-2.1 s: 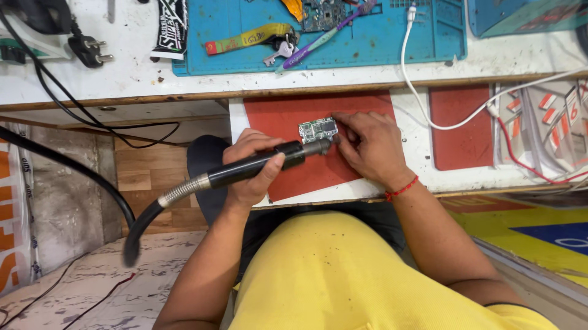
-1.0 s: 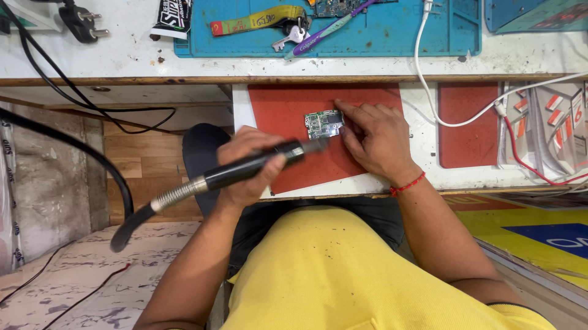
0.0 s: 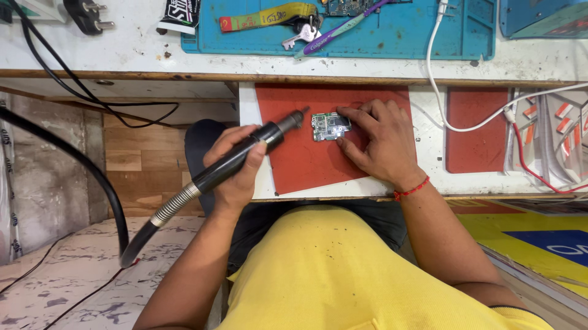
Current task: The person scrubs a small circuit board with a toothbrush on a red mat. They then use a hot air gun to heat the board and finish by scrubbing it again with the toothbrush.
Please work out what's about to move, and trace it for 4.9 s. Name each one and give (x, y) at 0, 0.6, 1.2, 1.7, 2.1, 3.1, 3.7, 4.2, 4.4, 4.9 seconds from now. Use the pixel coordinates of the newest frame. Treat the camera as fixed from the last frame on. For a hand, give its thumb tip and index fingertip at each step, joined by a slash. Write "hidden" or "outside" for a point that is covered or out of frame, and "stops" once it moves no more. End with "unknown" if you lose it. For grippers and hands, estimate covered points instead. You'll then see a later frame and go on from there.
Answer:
black hot air gun: (239, 157) (239, 160) (245, 174) (240, 167) (252, 170) (257, 170) (257, 167) (269, 186) (279, 159) outside
small green circuit board: (331, 126) (330, 125) (329, 123) (329, 123) (330, 120) (321, 123) (321, 123) (314, 122) stops
left hand: (269, 154)/(265, 140) (269, 156)/(265, 138) (273, 158)/(267, 143) (272, 159)/(267, 141) (274, 158)/(267, 142) (283, 155)/(277, 137) (288, 154)/(281, 137) (300, 176)/(293, 144) (251, 178)/(258, 152) outside
right hand: (341, 140)/(340, 110) (341, 139)/(340, 109) (341, 138)/(340, 108) (342, 140)/(341, 109) (348, 133)/(348, 102) (344, 130)/(343, 109) (343, 132)/(341, 111) (313, 169)/(305, 133) (326, 150)/(313, 117) (337, 171)/(352, 143)

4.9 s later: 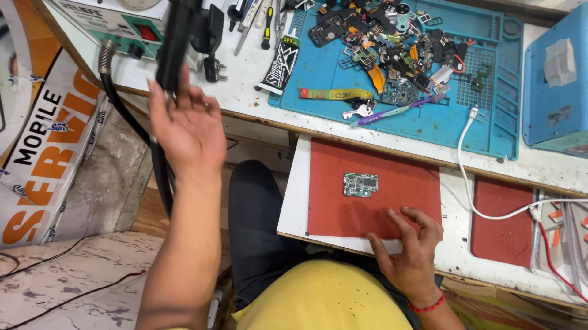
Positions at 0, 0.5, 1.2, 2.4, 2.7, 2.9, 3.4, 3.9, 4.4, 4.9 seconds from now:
black hot air gun: (178, 37) (203, 41) (203, 65) stops
purple toothbrush: (399, 110) (399, 110) (413, 117) (394, 201) (373, 203) (372, 196) (362, 206) (382, 226) (389, 213) (380, 212)
left hand: (152, 89)/(173, 74) (180, 71)/(202, 65) (386, 133)/(386, 118) (359, 202)/(348, 179) (355, 200)/(345, 177) (354, 200)/(345, 178) (351, 198)/(361, 180) (359, 215)/(366, 201) (352, 202)/(344, 175) (347, 200)/(339, 178)
right hand: (375, 232)/(394, 210) (376, 232)/(388, 214) (373, 234)/(385, 217) (392, 202)/(395, 169) (369, 209)/(363, 176) (371, 202)/(368, 171) (362, 208)/(356, 192) (393, 239)/(377, 218) (395, 241)/(388, 214) (389, 229)/(372, 197)

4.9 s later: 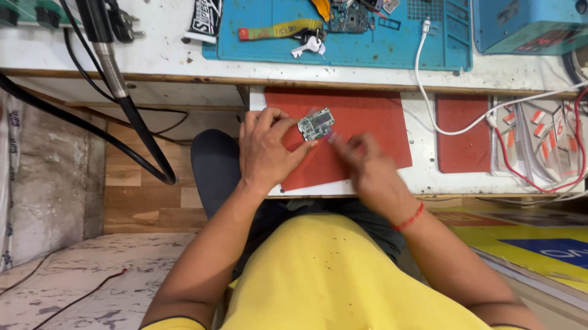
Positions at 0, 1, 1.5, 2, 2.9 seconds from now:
purple toothbrush: (345, 150) (350, 140) (335, 132) (343, 152) (349, 129)
left hand: (312, 147)/(298, 125) (313, 143)/(297, 123) (315, 143)/(296, 110) (316, 146)/(296, 108) (318, 144)/(302, 121)

